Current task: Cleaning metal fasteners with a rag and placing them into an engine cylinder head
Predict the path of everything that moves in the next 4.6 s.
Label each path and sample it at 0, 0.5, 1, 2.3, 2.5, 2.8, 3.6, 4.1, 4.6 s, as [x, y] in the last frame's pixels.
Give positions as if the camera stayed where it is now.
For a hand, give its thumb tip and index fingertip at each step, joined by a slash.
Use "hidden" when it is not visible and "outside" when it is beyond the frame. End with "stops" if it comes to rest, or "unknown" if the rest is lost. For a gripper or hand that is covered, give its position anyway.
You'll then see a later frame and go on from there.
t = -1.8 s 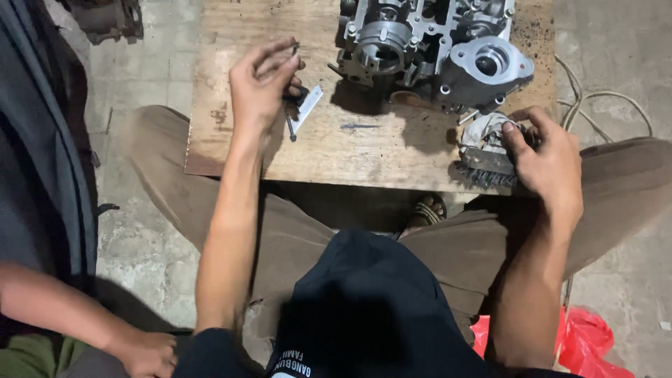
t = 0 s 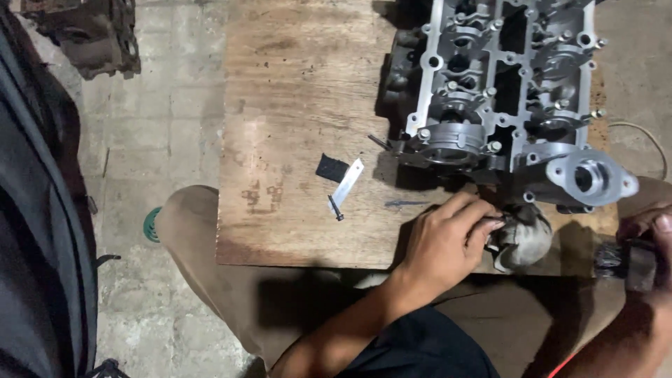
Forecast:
dark metal bolt: [498, 220] [506, 241] [646, 266] [603, 242] [606, 259] [607, 273] [582, 274] [574, 267] [579, 275]
left hand: [494, 224]/[495, 216] [525, 242]/[535, 237] [647, 273]/[669, 259] [562, 238]/[612, 236] [579, 259]/[622, 256] [597, 265]/[627, 260] [579, 269]/[614, 265] [591, 275]/[611, 271] [588, 275]/[606, 275]

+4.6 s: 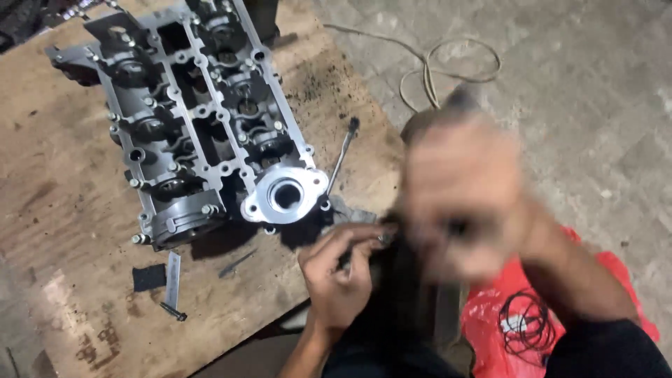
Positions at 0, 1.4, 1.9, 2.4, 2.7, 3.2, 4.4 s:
wire brush with dark handle: [441, 215] [423, 176] [427, 186] [426, 175] [432, 141] [422, 152] [408, 247]
dark metal bolt: [365, 246] [342, 259] [347, 264] [347, 261] [367, 238] [369, 245] hidden
left hand: [375, 239]/[382, 233] [358, 248]/[363, 234] [365, 257]/[367, 248] [359, 248]/[371, 241] [355, 248]/[371, 235] [358, 248]/[375, 240] [355, 251]/[361, 250]
right hand: [407, 209]/[426, 209] [388, 180]/[407, 170] [395, 178]/[421, 177] [384, 175]/[405, 166] [387, 179]/[408, 173] [384, 172]/[412, 169] [381, 231]/[396, 227]

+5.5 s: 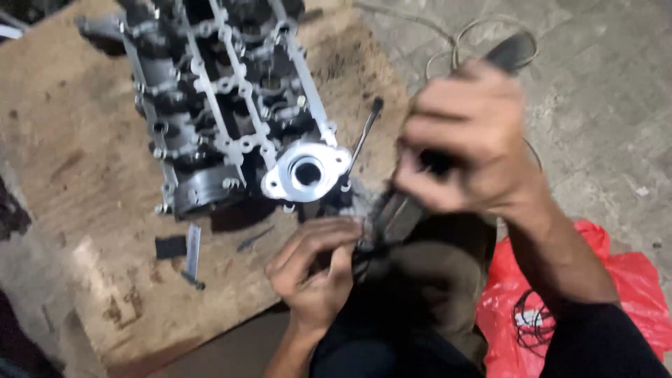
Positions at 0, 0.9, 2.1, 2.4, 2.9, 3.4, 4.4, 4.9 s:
wire brush with dark handle: [433, 158] [405, 255] [420, 199] [413, 238] [416, 233] [418, 210] [415, 177] [422, 167]
dark metal bolt: [357, 248] hidden [355, 233] [358, 237] [354, 235] [357, 239] [352, 240] [357, 244]
left hand: [357, 249]/[361, 242] [360, 249]/[363, 245] [352, 242]/[361, 231] [359, 239]/[367, 238] [351, 241]/[360, 236] [350, 244]/[355, 233] [345, 242]/[348, 234] [347, 251]/[351, 244]
right hand: [399, 184]/[420, 189] [388, 241]/[399, 246] [383, 205]/[402, 205] [378, 216]/[405, 216] [378, 215]/[410, 209] [386, 209]/[410, 210] [395, 210]/[395, 214] [380, 214]/[394, 210]

